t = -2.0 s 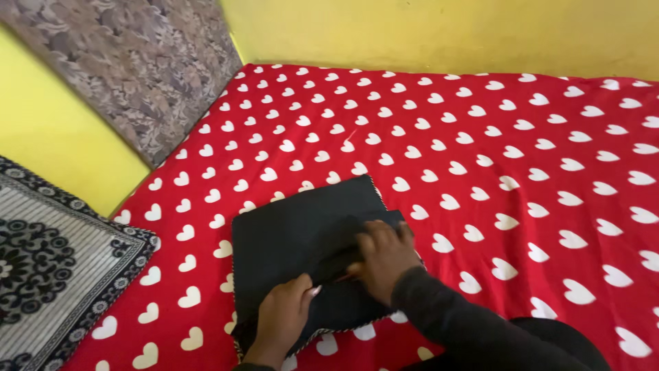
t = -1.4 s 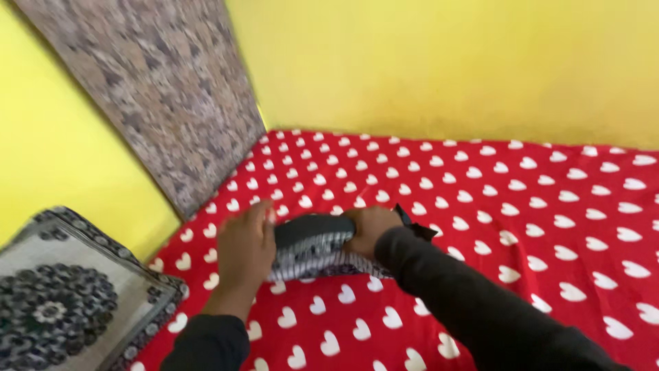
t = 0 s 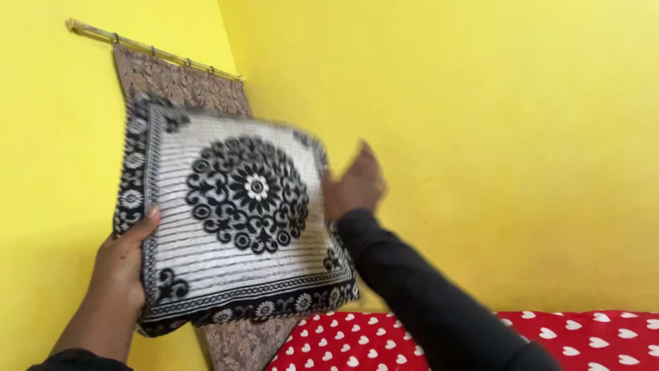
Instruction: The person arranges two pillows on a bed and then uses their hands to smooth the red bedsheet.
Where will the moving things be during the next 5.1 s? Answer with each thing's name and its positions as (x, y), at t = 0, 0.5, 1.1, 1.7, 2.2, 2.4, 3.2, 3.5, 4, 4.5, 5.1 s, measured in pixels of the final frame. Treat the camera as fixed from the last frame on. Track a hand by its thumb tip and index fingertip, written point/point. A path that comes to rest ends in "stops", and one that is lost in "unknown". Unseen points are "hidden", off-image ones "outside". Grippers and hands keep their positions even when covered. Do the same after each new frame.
black and white patterned pillow: (239, 211) (226, 265) (211, 302) (219, 312) (222, 296) (270, 338) stops
left hand: (156, 213)/(161, 213) (161, 289)/(172, 276) (109, 328)/(92, 345) (91, 353)/outside (152, 321)/(111, 316) outside outside outside outside outside unknown
right hand: (323, 171)/(363, 144) (276, 239)/(286, 227) (289, 251)/(277, 258) (291, 264)/(288, 279) (290, 246)/(304, 242) (294, 314)/(294, 278) outside/(327, 344) outside/(330, 352) outside/(331, 349) outside/(329, 349) outside/(326, 352)

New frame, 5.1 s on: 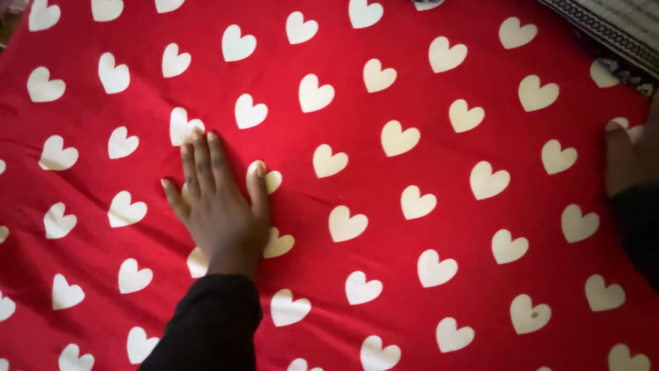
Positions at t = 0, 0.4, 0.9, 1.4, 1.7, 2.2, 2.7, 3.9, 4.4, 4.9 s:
left hand: (257, 166)/(207, 135) (233, 182)/(204, 140) (227, 178)/(204, 139) (297, 118)/(270, 71) (79, 233)/(26, 214) (236, 103)/(210, 60) (1, 195)/outside (5, 203)/outside (16, 204)/outside (6, 207)/outside
right hand: (609, 128)/(658, 91) (249, 204)/(216, 164) (323, 73)/(343, 16) (325, 80)/(343, 22) (325, 79)/(341, 24) (338, 77)/(352, 21) (322, 71)/(340, 17) outside (140, 149)/(81, 120) (119, 16)/outside

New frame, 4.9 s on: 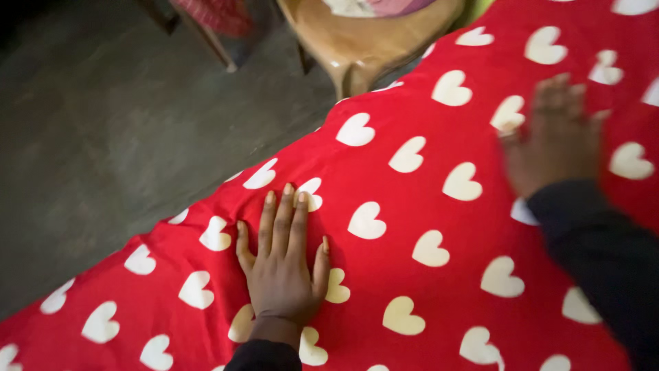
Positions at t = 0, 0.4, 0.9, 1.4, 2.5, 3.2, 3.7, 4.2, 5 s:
left hand: (321, 242)/(299, 194) (314, 242)/(293, 200) (106, 344)/(68, 310) (295, 292)/(269, 250) (41, 360)/(1, 337) (41, 362)/(1, 339) (39, 364)/outside (37, 362)/outside (32, 362)/outside
right hand: (499, 125)/(550, 74) (327, 251)/(337, 206) (330, 245)/(336, 201) (333, 247)/(338, 203) (101, 339)/(105, 283) (183, 217)/(199, 192) (153, 305)/(138, 259) outside/(96, 363) (228, 183)/(261, 156)

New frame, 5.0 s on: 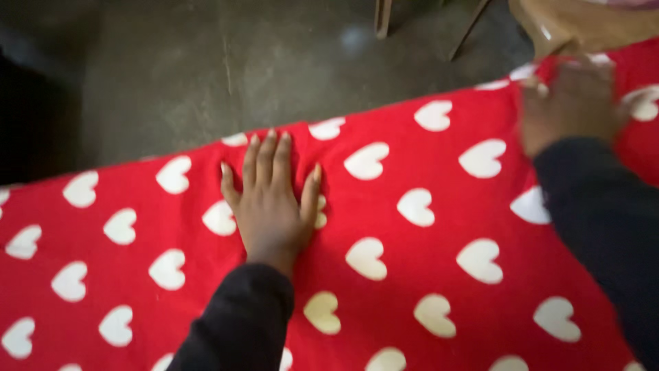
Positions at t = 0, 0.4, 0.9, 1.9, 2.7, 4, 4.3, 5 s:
left hand: (315, 166)/(282, 131) (307, 176)/(285, 140) (206, 169)/(180, 133) (22, 245)/outside (83, 265)/(41, 228) outside outside outside
right hand: (532, 73)/(573, 57) (286, 170)/(283, 127) (276, 170)/(282, 127) (291, 169)/(289, 134) (274, 174)/(274, 136) (110, 321)/(96, 274) outside outside

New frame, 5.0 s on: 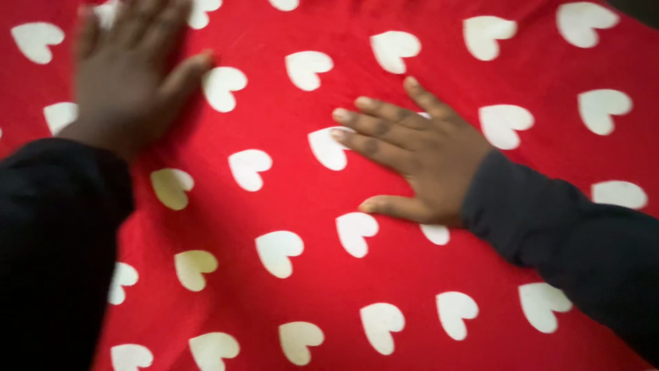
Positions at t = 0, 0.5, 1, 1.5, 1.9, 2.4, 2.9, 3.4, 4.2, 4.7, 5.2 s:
left hand: (202, 61)/outside (62, 74)/(10, 23) (66, 85)/(8, 32) (72, 81)/(7, 26) (80, 87)/(16, 28) (78, 92)/(22, 36) (70, 90)/(14, 30) (70, 90)/(12, 30) (28, 153)/outside outside outside
right hand: (361, 210)/(335, 132) outside (204, 248)/(129, 206) (154, 24)/outside (125, 16)/outside (82, 49)/outside outside outside (66, 72)/(28, 3) (81, 77)/(37, 5) (76, 79)/(32, 6)

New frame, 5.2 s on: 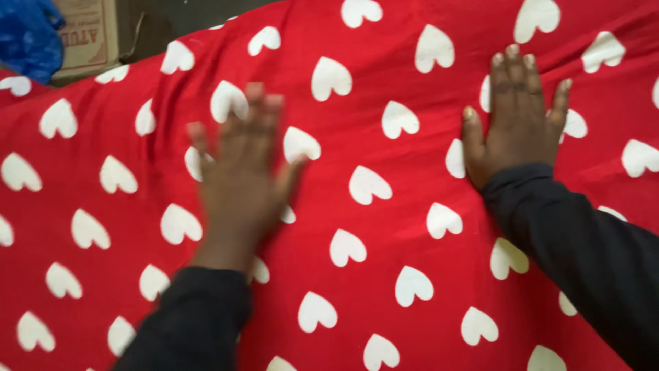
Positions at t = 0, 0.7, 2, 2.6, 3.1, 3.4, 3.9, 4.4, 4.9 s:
left hand: (301, 156)/(267, 103) (197, 174)/(146, 124) (188, 172)/(151, 124) (188, 172)/(150, 124) (97, 206)/(59, 164) outside outside outside outside
right hand: (469, 114)/(501, 57) (477, 115)/(509, 57) (273, 87)/(277, 27) (251, 102)/(266, 42) (251, 95)/(267, 41) (263, 86)/(276, 39) (13, 325)/outside outside/(12, 107) outside

